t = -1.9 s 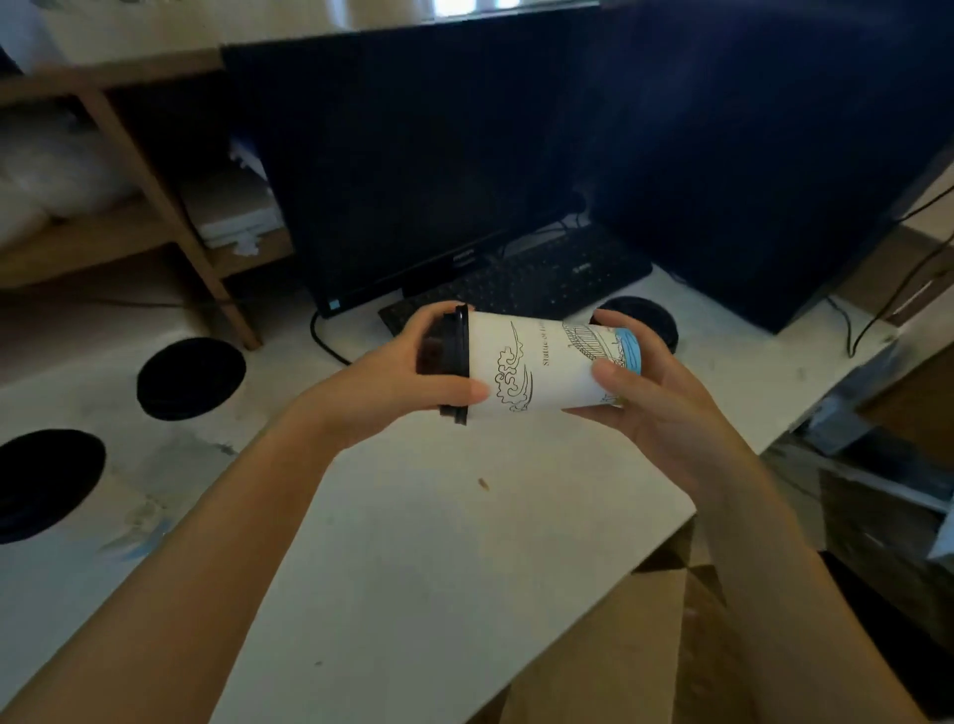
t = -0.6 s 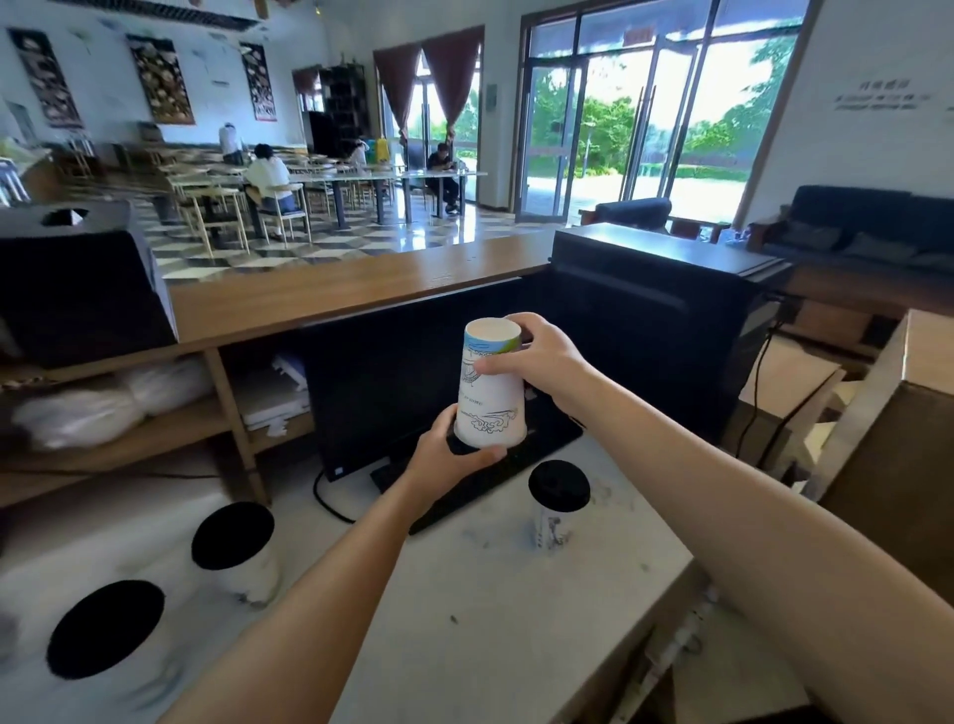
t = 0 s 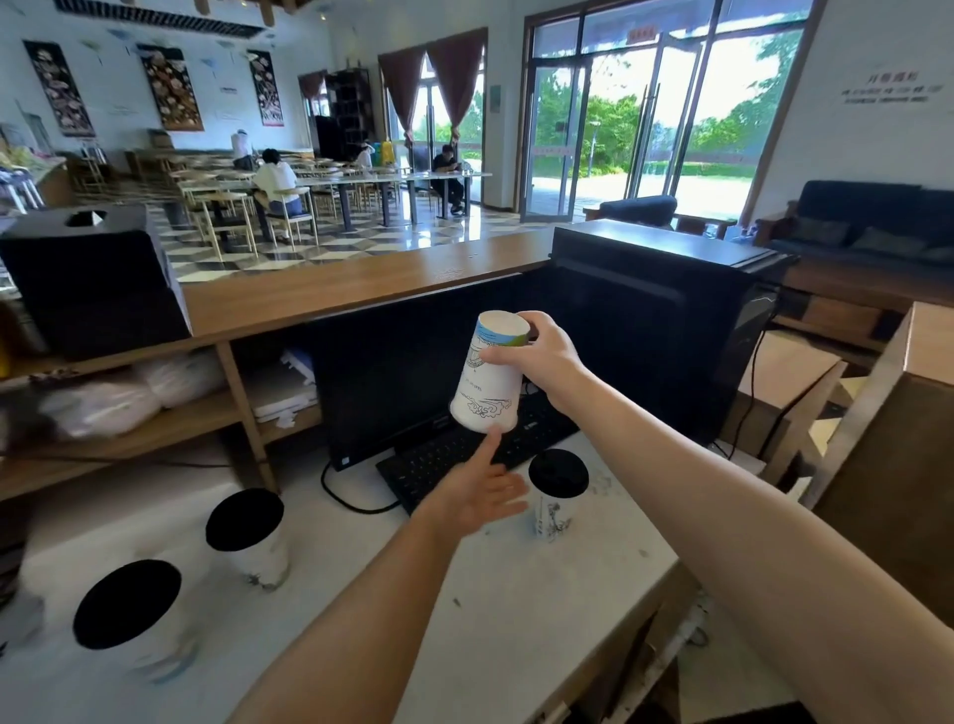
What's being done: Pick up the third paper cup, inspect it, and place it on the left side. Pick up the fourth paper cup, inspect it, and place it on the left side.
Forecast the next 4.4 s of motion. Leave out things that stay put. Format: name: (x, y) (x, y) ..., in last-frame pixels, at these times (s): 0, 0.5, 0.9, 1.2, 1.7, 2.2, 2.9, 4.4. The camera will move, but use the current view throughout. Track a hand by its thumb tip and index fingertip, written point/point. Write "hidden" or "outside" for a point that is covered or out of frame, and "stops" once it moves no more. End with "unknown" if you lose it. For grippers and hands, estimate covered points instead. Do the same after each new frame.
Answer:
lidded paper cup with blue base: (492, 375) (480, 378) (461, 365) (455, 370) (370, 386) (289, 509) (318, 550) (314, 547)
left hand: (507, 428)/(513, 462) (461, 368)/(483, 376) (467, 357)/(444, 349) (482, 368)/(443, 338) (400, 404)/(367, 361) (312, 518)/(271, 490) (336, 557)/(299, 529) (555, 515)/(530, 468)
right hand: (479, 351)/(508, 319) (513, 386)/(534, 362) (482, 399)/(491, 361) (453, 394)/(465, 348) (371, 418)/(393, 365) (295, 535)/(310, 479) (323, 585)/(339, 528) (565, 519)/(586, 485)

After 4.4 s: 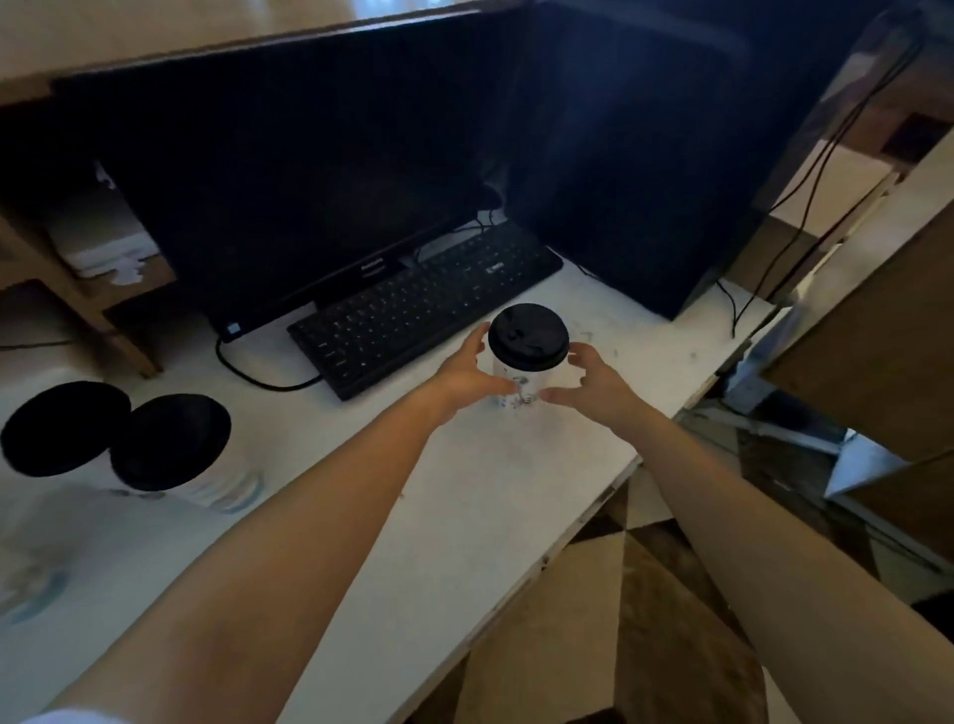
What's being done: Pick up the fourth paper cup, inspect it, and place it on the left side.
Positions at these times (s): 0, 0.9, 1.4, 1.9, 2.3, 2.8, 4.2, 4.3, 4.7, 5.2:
lidded paper cup with statue drawing: (526, 354) (517, 370) (510, 375) (516, 377) (513, 385) (514, 392) (520, 398) (520, 395) (506, 399) (504, 404)
left hand: (523, 389)/(493, 327) (530, 397)/(496, 335) (479, 331)/(477, 311) (494, 319)/(508, 319) (478, 363)/(474, 358) (506, 324)/(503, 313) (581, 352)/(569, 314) (571, 343)/(547, 321) (578, 360)/(574, 346) (557, 360)/(556, 338)
right hand: (536, 392)/(564, 347) (567, 336)/(537, 345) (534, 326)/(517, 322) (526, 318)/(514, 331) (542, 340)/(525, 329) (530, 323)/(516, 349) (494, 421)/(530, 376) (485, 418)/(529, 382) (486, 437)/(512, 380) (479, 434)/(508, 380)

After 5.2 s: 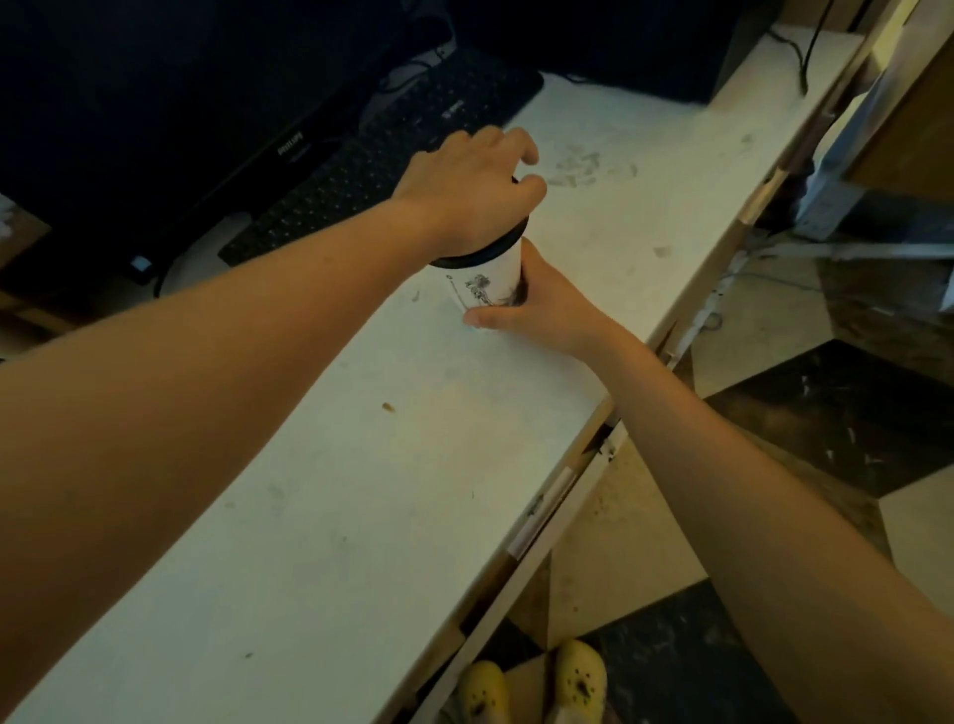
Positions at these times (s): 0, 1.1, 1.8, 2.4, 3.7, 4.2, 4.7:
lidded paper cup with statue drawing: (483, 266) outside outside (209, 87) (242, 50) (351, 148) (297, 3)
left hand: (533, 174)/(531, 150) outside unknown
right hand: (459, 312)/(487, 237) (279, 100)/outside unknown

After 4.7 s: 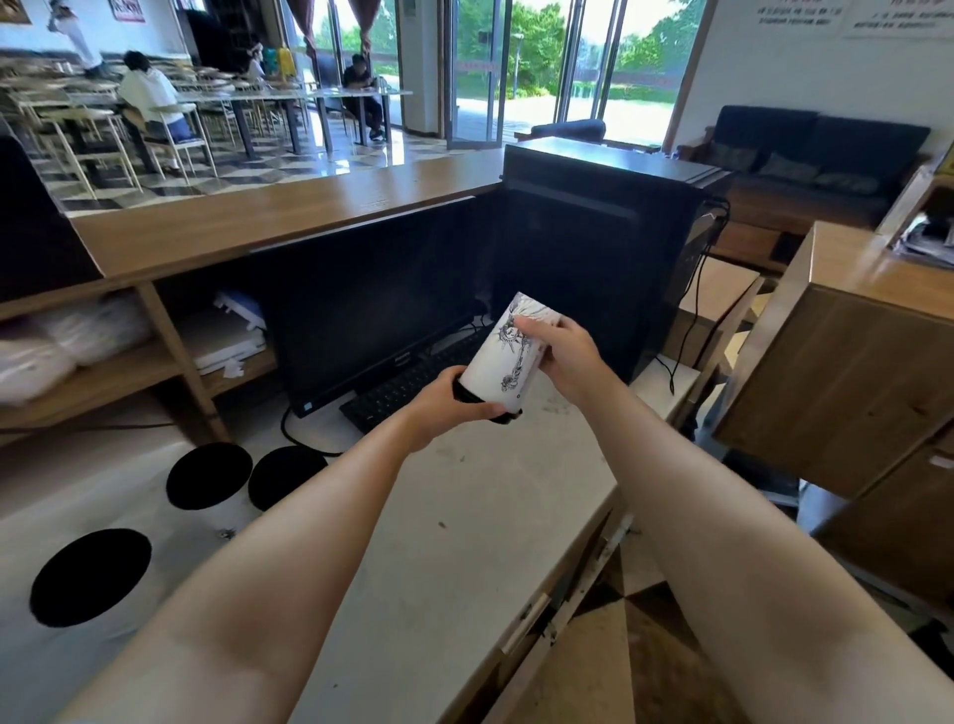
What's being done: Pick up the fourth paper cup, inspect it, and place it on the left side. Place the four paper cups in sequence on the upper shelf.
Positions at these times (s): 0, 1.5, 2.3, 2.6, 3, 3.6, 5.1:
lidded paper cup with blue base: (285, 478) (285, 478) (285, 478) (285, 478) (285, 478) (285, 478) (266, 144)
lidded paper cup with statue drawing: (505, 358) (490, 348) (483, 337) (480, 299) (414, 287) (209, 391) (152, 189)
left hand: (505, 411)/(479, 374) (463, 340)/(481, 344) (504, 325)/(451, 289) (512, 301)/(476, 275) (440, 286)/(393, 260) (200, 410)/(151, 363) (189, 150)/(136, 133)
right hand: (511, 325)/(517, 323) (525, 355)/(525, 343) (479, 376)/(496, 334) (473, 339)/(491, 301) (401, 331)/(421, 286) (328, 504)/(328, 450) (249, 154)/(263, 133)

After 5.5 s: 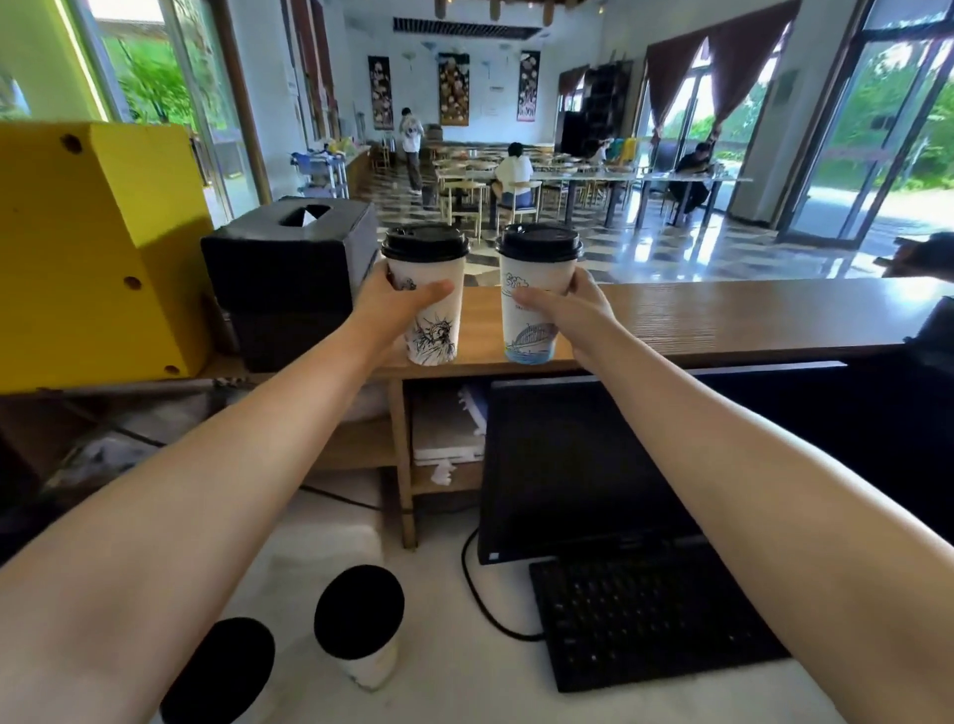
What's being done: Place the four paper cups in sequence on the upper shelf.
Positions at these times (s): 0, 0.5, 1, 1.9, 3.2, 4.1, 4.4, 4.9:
lidded paper cup with blue base: (224, 679) (224, 679) (224, 679) (224, 679) (262, 653) (491, 441) (603, 313) (618, 294)
lidded paper cup with statue drawing: (361, 624) (361, 624) (361, 624) (361, 624) (368, 628) (608, 462) (740, 308) (704, 287)
left hand: (452, 289)/(424, 264) (456, 279)/(415, 259) (440, 304)/(409, 292) (240, 586)/(287, 521) (267, 705)/(259, 615) (502, 478)/(478, 406) (636, 329)/(591, 286) (656, 297)/(611, 275)
right hand: (510, 292)/(540, 273) (497, 289)/(525, 273) (508, 295)/(549, 301) (399, 532)/(450, 516) (337, 654)/(402, 590) (575, 472)/(632, 422) (708, 310)/(761, 272) (679, 287)/(718, 272)

